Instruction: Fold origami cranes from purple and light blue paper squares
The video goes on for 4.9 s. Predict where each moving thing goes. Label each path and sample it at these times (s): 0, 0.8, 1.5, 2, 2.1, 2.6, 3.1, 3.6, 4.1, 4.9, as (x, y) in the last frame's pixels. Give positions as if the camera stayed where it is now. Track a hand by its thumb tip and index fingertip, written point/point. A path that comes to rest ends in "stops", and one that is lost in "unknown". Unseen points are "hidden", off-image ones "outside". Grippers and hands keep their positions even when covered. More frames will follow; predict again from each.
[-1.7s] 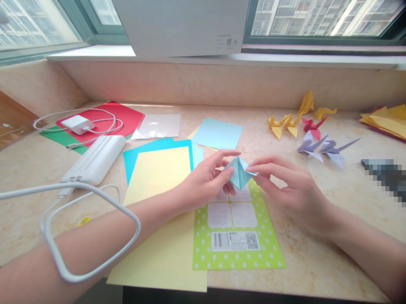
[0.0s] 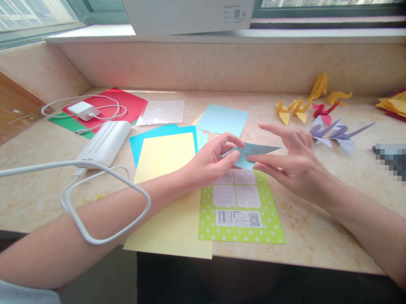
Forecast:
left hand: (242, 154)/(245, 152) (243, 166)/(250, 150) (244, 166)/(250, 150) (249, 168)/(252, 146) (250, 168)/(250, 141) (250, 161)/(248, 141) (255, 160)/(251, 162) (254, 158)/(249, 164) (253, 158)/(252, 164) (254, 162)/(251, 171)
right hand: (257, 164)/(250, 162) (255, 169)/(251, 168) (255, 173)/(250, 174) (256, 161)/(254, 159) (255, 161)/(255, 162) (258, 157)/(266, 134) (257, 155)/(274, 121) (253, 159)/(257, 133) (251, 158)/(251, 145) (252, 164)/(251, 167)

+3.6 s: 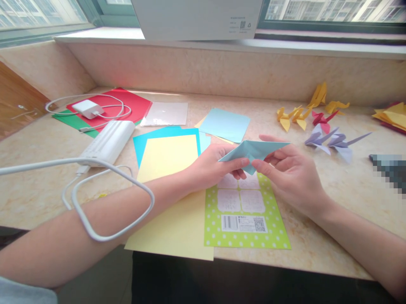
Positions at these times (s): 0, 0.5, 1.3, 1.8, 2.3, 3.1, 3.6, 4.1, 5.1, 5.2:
light blue folded origami paper: (249, 153) (252, 155) (254, 156) (254, 157) (252, 163) (253, 164) (258, 165) (254, 161) (254, 157) (254, 156)
left hand: (257, 162)/(252, 168) (257, 161)/(255, 168) (257, 166)/(254, 174) (254, 164)/(247, 150) (252, 165)/(243, 157) (256, 162)/(245, 155) (258, 161)/(249, 156) (256, 173)/(254, 162) (254, 155)/(252, 152) (253, 155)/(252, 151)
right hand: (256, 163)/(260, 138) (254, 162)/(254, 149) (256, 167)/(254, 171) (255, 166)/(254, 171) (259, 166)/(262, 160) (262, 164)/(258, 156) (266, 162)/(257, 156) (260, 166)/(253, 155) (262, 164)/(256, 157) (260, 166)/(257, 151)

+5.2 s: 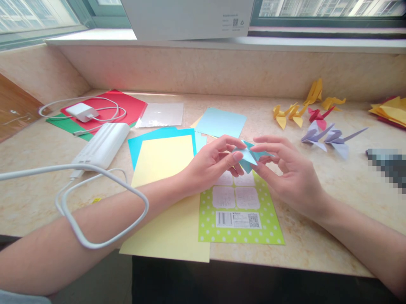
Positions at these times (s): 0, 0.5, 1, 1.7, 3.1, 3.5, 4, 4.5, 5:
light blue folded origami paper: (249, 156) (247, 153) (243, 150) (246, 152) (243, 160) (243, 160) (242, 162) (246, 163) (244, 166)
left hand: (246, 155)/(246, 151) (245, 153)/(245, 150) (240, 156)/(242, 151) (247, 166)/(248, 156) (241, 172)/(246, 151) (241, 173)/(246, 153) (244, 172)/(248, 153) (240, 166)/(245, 153) (238, 162)/(243, 156)
right hand: (255, 165)/(252, 151) (255, 167)/(254, 168) (260, 165)/(253, 154) (257, 164)/(250, 158) (251, 173)/(244, 158) (250, 175)/(242, 156) (252, 171)/(242, 157) (253, 166)/(251, 156) (252, 170)/(247, 161)

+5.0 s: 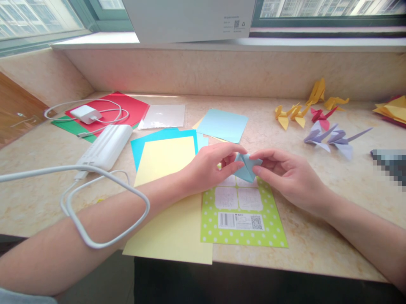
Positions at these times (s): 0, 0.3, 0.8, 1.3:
right hand: (255, 171)/(249, 161) (255, 172)/(247, 160) (255, 173)/(248, 170) (254, 173)/(248, 169)

